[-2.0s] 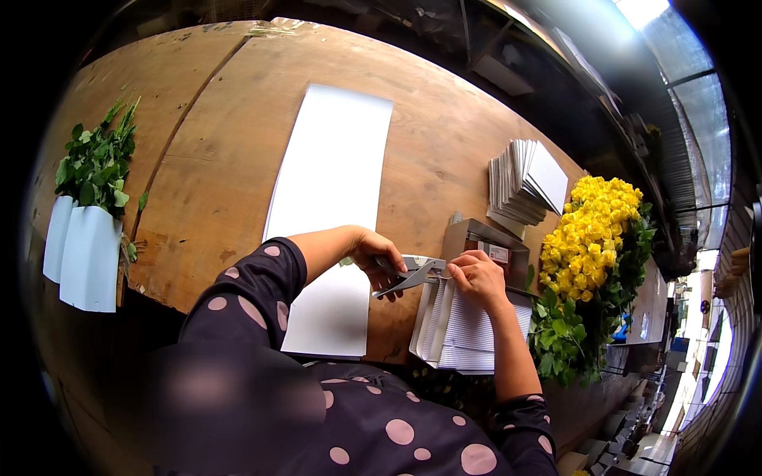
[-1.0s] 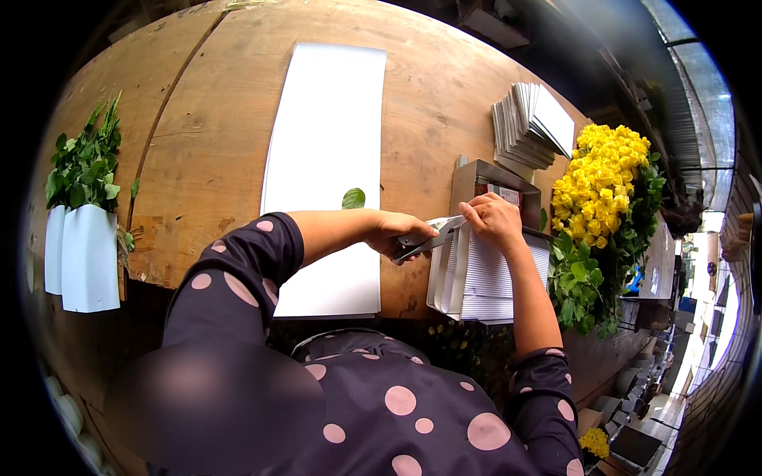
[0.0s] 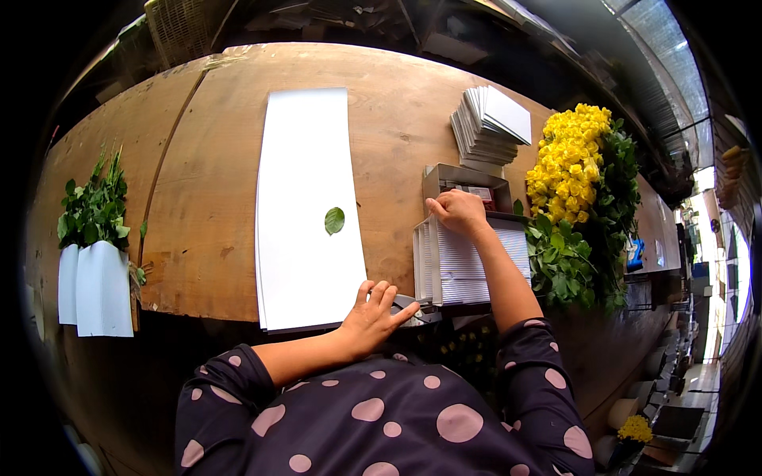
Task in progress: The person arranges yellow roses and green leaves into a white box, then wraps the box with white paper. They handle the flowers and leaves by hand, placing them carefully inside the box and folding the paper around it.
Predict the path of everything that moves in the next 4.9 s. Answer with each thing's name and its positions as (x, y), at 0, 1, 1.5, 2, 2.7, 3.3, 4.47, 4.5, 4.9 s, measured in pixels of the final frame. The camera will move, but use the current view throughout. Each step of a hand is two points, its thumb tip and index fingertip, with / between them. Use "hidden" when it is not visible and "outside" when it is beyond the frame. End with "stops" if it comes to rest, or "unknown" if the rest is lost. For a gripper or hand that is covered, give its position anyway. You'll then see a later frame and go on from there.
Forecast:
metal plier stapler: (412, 311) (521, 240) (534, 276) (510, 274) (527, 235) (517, 247) (547, 214) (557, 217) (524, 300)
rose bouquet wrapped in white corrugated paper: (506, 262) (506, 262) (506, 262) (477, 263) (488, 268) (473, 272) (482, 269) (482, 269) (497, 264)
left hand: (390, 318)/(415, 302) (485, 261)/(487, 236) (491, 223)/(473, 221) (452, 214)/(433, 213) (476, 230)/(472, 216) (468, 239)/(462, 232) (472, 234)/(473, 219) (474, 234)/(477, 219) (467, 302)/(482, 279)
right hand: (429, 202)/(439, 213) (482, 266)/(475, 245) (529, 289)/(519, 293) (500, 294)/(491, 297) (534, 246)/(533, 237) (522, 255)/(514, 245) (541, 237)/(532, 221) (549, 240)/(539, 224) (498, 321)/(497, 300)

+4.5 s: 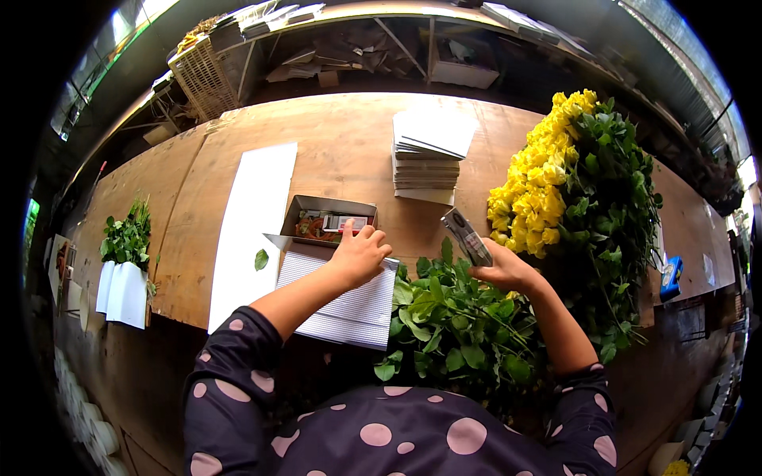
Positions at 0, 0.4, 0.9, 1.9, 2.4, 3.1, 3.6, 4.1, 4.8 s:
metal plier stapler: (468, 239) (415, 341) (406, 328) (404, 364) (418, 355) (412, 228) (418, 226) stops
rose bouquet wrapped in white corrugated paper: (376, 306) (386, 314) (362, 330) (354, 312) (364, 304) (376, 297) stops
rubber band: hidden hidden hidden hidden hidden hidden hidden (344, 216) (566, 359)
left hand: (380, 268)/(385, 252) (363, 340)/(372, 316) (369, 328)/(368, 327) (377, 333)/(377, 333) (373, 339)/(371, 340) (367, 352)/(374, 348) (370, 349)/(376, 345) (377, 351)/(377, 349) (367, 344)/(371, 336)
right hand: (474, 270)/(468, 251) (401, 365)/(408, 342) (395, 347)/(411, 330) (401, 363)/(401, 368) (413, 371)/(421, 372) (408, 234)/(416, 218) (359, 240)/(362, 239) (353, 213)/(357, 209) (570, 355)/(573, 346)

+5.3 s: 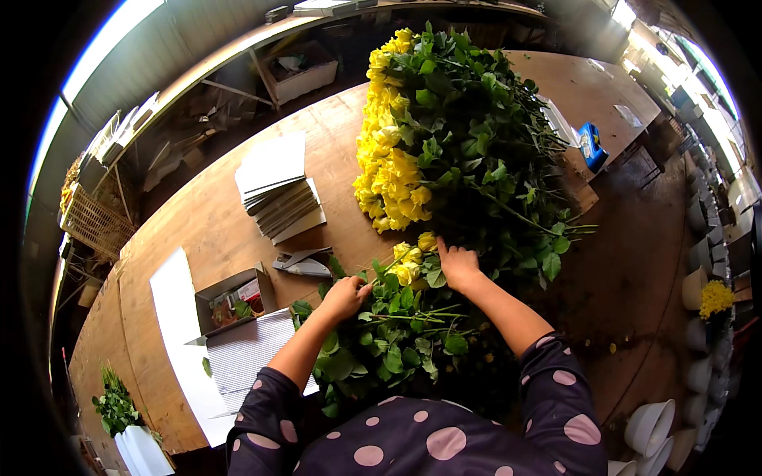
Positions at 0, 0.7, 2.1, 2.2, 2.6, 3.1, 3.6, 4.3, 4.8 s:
rose bouquet wrapped in white corrugated paper: (321, 347) (330, 343) (332, 353) (334, 349) (334, 350) (333, 352) (332, 352) (338, 357) (335, 361)
small bunch of loose yellow roses: (417, 258) (442, 232) (454, 230) (448, 240) (435, 247) stops
left hand: (371, 289)/(364, 285) (378, 302)/(371, 290) (387, 315)/(367, 303) (391, 316)/(372, 301) (387, 319)/(372, 300) (385, 312)/(374, 299) (383, 312)/(373, 298) (391, 331)/(383, 313) (395, 322)/(383, 299)
right hand: (451, 276)/(443, 238) (471, 220)/(469, 209) (506, 233)/(501, 225) (492, 234)/(489, 222) (483, 306)/(478, 293) (487, 302)/(480, 300) (486, 305)/(479, 302) (476, 246)/(474, 241) (527, 292)/(523, 299)

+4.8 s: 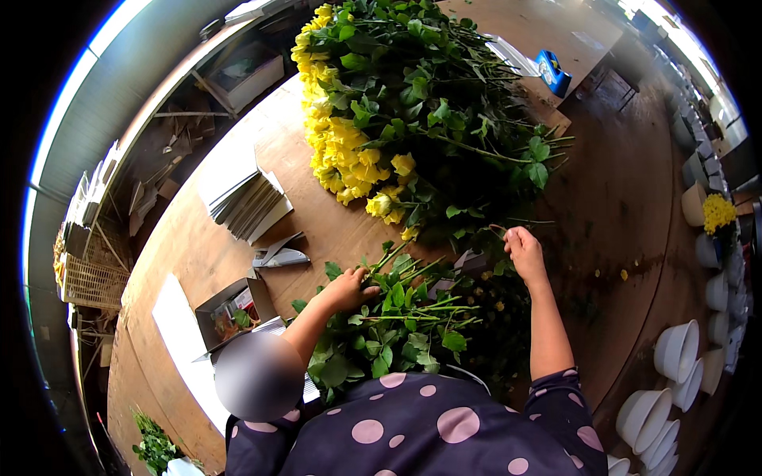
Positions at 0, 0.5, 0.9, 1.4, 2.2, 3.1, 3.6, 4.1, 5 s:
rose bouquet wrapped in white corrugated paper: (331, 345) (332, 334) (330, 332) (328, 336) (356, 323) (356, 333) (361, 339) (319, 349) (328, 351)
rubber band: (498, 231) (486, 341) hidden hidden hidden hidden hidden hidden hidden
left hand: (379, 292)/(364, 272) (374, 286)/(377, 272) (363, 290)/(379, 281) (373, 287)/(378, 280) (383, 295)/(377, 283) (378, 305)/(384, 298) (385, 305)/(382, 303) (333, 313)/(337, 309) (370, 305)/(373, 299)
right hand: (509, 231)/(507, 239) (492, 345)/(485, 347) (428, 361)/(426, 360) (402, 372)/(404, 366) (398, 363)/(402, 361) (386, 309)/(388, 301) (397, 273)/(395, 269) (384, 244)/(365, 256) (417, 345)/(406, 333)

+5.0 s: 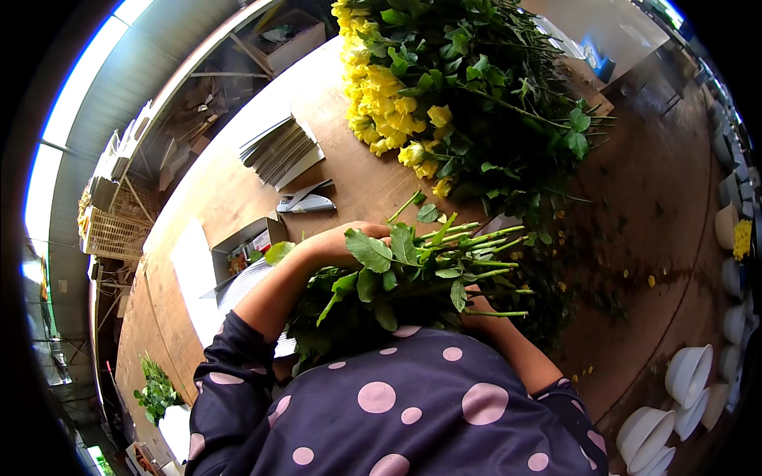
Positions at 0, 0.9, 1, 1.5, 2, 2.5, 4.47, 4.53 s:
rose bouquet wrapped in white corrugated paper: (339, 297) (336, 300) (340, 296) (333, 306) (327, 309) (321, 302) (323, 288) (324, 288)
left hand: (390, 251)/(394, 247) (400, 226)/(391, 233) (417, 234)/(405, 247) (396, 304)/(410, 277) (407, 302)/(408, 268) (398, 308)/(404, 284) (406, 297)/(413, 280) (407, 297)/(413, 280)
right hand: (434, 305)/(425, 291) (437, 316)/(431, 297) (438, 314)/(434, 295) (434, 316)/(431, 294) (405, 326)/(406, 342) (268, 196)/(290, 209) (489, 264)/(495, 280) (496, 260)/(503, 276)

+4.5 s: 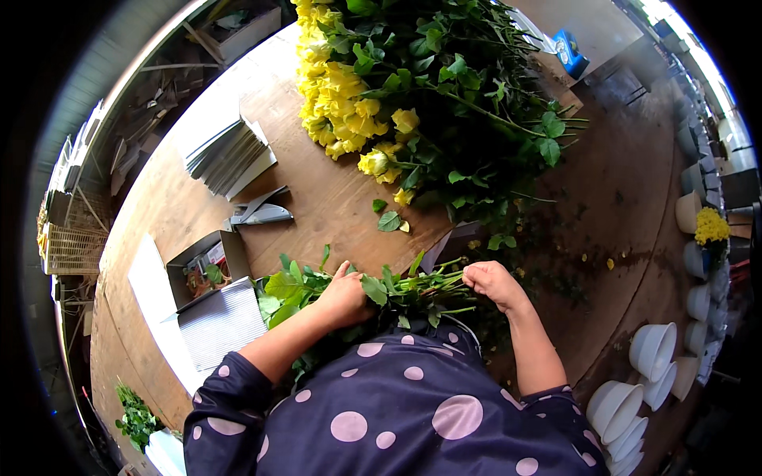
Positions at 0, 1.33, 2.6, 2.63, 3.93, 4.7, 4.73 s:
rose bouquet wrapped in white corrugated paper: (289, 309) (264, 321) outside outside (168, 434) stops
left hand: (374, 310)/(378, 291) (346, 296)/(343, 266) (190, 317)/(192, 319) (209, 331)/(217, 333) (165, 453)/(170, 438) (220, 424)/(199, 405) (220, 417)/(196, 396)
right hand: (464, 272)/(471, 288) (301, 231)/(302, 233) outside outside (187, 436)/(183, 420) (176, 320)/(172, 313) (185, 277)/(182, 270)

